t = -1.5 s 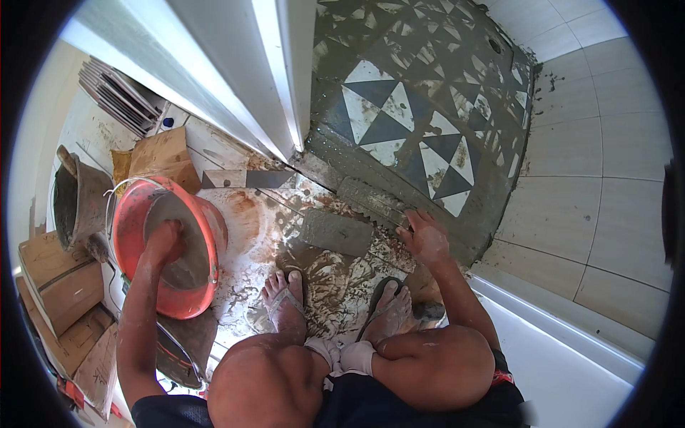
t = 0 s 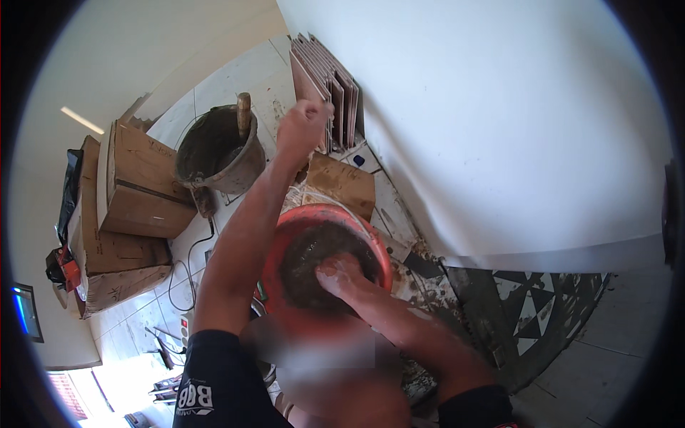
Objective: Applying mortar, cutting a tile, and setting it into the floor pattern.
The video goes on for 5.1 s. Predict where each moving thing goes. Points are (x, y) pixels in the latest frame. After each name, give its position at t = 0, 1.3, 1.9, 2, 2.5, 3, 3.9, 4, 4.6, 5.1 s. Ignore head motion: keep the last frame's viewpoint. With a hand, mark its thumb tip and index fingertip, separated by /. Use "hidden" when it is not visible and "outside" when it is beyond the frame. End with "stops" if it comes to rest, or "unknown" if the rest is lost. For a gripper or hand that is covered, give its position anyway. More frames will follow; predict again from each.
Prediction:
black and white patterned tile: (308, 88) (270, 105) (34, 215) hidden hidden outside outside outside outside outside
left hand: (334, 114)/(323, 118) (257, 109)/(255, 111) unknown
right hand: (323, 273)/(324, 274) (304, 254)/(310, 259) (479, 359)/(478, 325) (507, 374)/(510, 347) outside/(420, 422) outside outside/(302, 418) outside/(293, 415) (213, 393)/(219, 391) (232, 384)/(238, 372)

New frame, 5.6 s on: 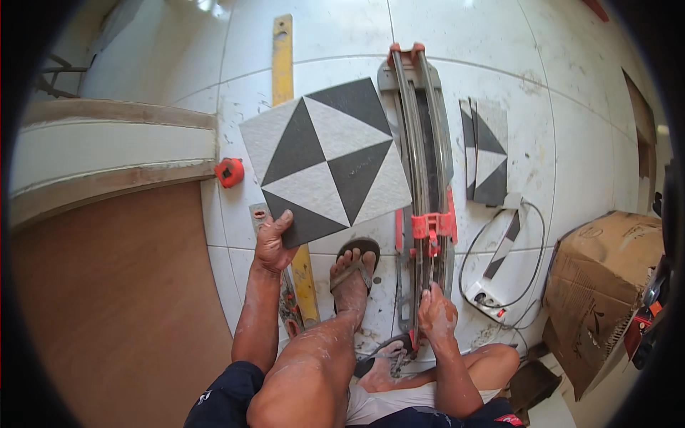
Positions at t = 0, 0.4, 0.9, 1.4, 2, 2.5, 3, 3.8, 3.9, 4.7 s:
black and white patterned tile: (325, 160) (328, 171) (338, 164) (347, 160) (337, 136) (330, 132) (355, 155) (392, 154) (393, 154) (397, 150)
tile cutter's sliding handle with orange grip: (430, 280) (430, 291) (434, 284) (433, 292) (436, 305) (435, 304) (433, 304) (432, 303) (433, 303) (425, 301)
left hand: (284, 212)/(285, 200) (292, 220)/(295, 210) (300, 205)/(304, 198) (297, 187)/(305, 184) (266, 140)/(291, 129) (272, 134)/(277, 129) (301, 139)/(308, 135) (348, 125)/(354, 128) (353, 125)/(357, 128) (364, 122)/(356, 122)
right hand: (426, 293)/(431, 282) (439, 291)/(446, 284) (419, 304)/(429, 296) (435, 310)/(447, 289) (421, 328)/(427, 326) (420, 327)/(426, 323) (419, 326)/(426, 321) (416, 323)/(422, 321) (416, 322)/(422, 321) (413, 316)/(422, 314)

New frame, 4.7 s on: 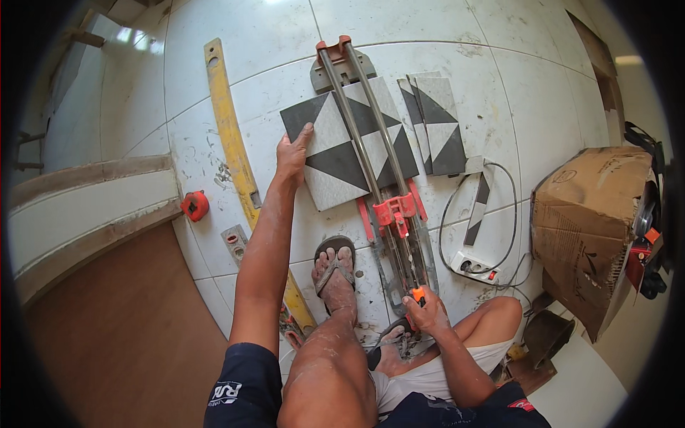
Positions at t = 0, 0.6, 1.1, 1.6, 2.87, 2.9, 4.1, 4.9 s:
black and white patterned tile: (350, 142) (352, 142) (353, 142) (328, 170) (319, 169) (321, 168) (352, 143) (354, 144)
left hand: (311, 123)/(305, 125) (313, 123)/(308, 124) (313, 124)/(308, 124) (291, 184)/(286, 175) (296, 201)/(296, 190) (299, 201)/(298, 191) (332, 180)/(336, 183) (308, 189)/(331, 187)
right hand: (407, 298)/(415, 294) (407, 297)/(416, 297) (408, 297)/(417, 298) (409, 296)/(416, 297) (414, 291)/(420, 294) (413, 292)/(419, 295) (403, 298)/(410, 292) (410, 179)/(417, 180)

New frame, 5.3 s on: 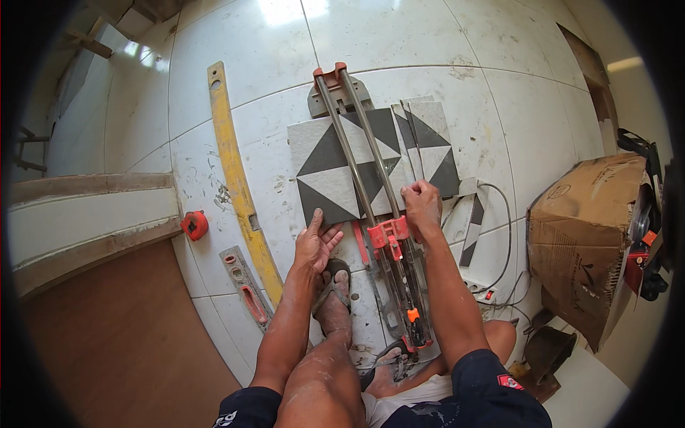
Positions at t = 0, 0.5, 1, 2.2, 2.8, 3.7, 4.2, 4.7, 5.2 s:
tile cutter's sliding handle with orange grip: (410, 303) (410, 303) (410, 303) (410, 303) (410, 303) (406, 304) (407, 291) (401, 272) (401, 272)
left hand: (317, 209)/(326, 213) (336, 207)/(339, 223) (332, 208)/(334, 215) (332, 201)/(325, 196) (327, 201)/(318, 196) (324, 201)/(316, 194) (326, 200)/(319, 197) stops
right hand: (403, 187)/(410, 193) (405, 197)/(412, 194) (408, 196)/(416, 191) (404, 198)/(415, 188) (426, 288)/(431, 278) (404, 338)/(413, 333) (407, 313)/(410, 306) (404, 293)/(407, 293) (402, 294)/(407, 293)

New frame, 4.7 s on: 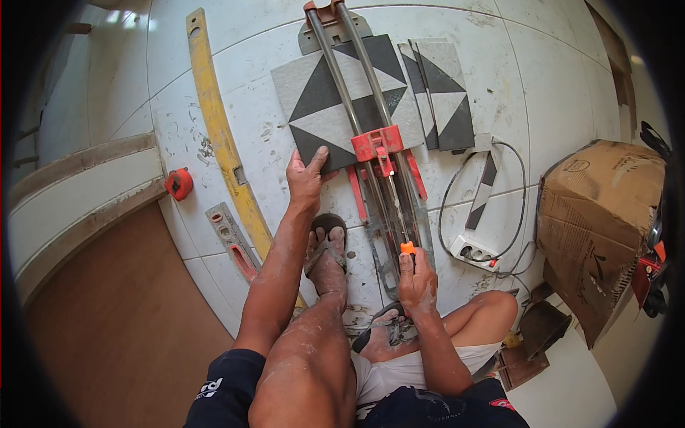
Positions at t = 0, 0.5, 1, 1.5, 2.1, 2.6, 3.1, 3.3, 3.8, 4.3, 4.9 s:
tile cutter's sliding handle with orange grip: (402, 233) (403, 233) (403, 233) (402, 233) (404, 234) (406, 234) (406, 234) (396, 189) (365, 94) (372, 88) (374, 90)
right hand: (405, 256)/(408, 255) (402, 256)/(407, 254) (400, 256)/(407, 256) (400, 255)/(407, 256) (398, 256)/(404, 254) (402, 256)/(407, 257) (401, 255)/(411, 260) (391, 213)/(403, 222) (365, 110)/(380, 127) (369, 117)/(391, 119) (371, 125)/(381, 133)

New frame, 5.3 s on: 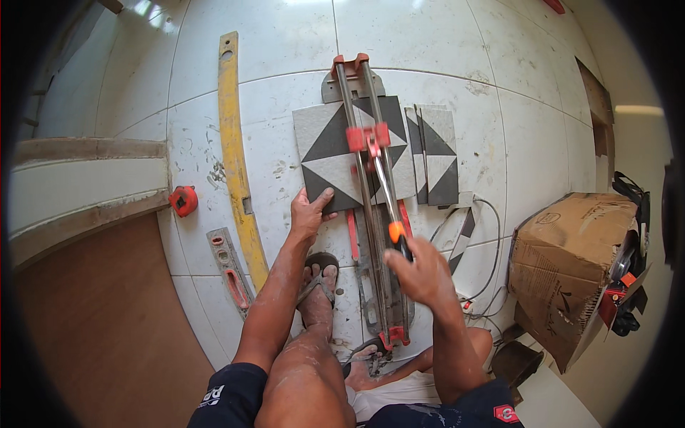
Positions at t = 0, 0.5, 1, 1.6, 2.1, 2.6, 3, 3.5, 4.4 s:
black and white patterned tile: (351, 153) (295, 183) (358, 350) outside outside outside outside outside outside
tile cutter's sliding handle with orange grip: (392, 216) (409, 309) (468, 362) hidden hidden hidden hidden hidden hidden
left hand: (331, 189)/(323, 184) (291, 218)/(281, 210) (330, 414)/(307, 382) outside outside outside outside outside outside
right hand: (386, 262)/(405, 262) (380, 352)/(394, 338) outside outside outside outside outside outside outside

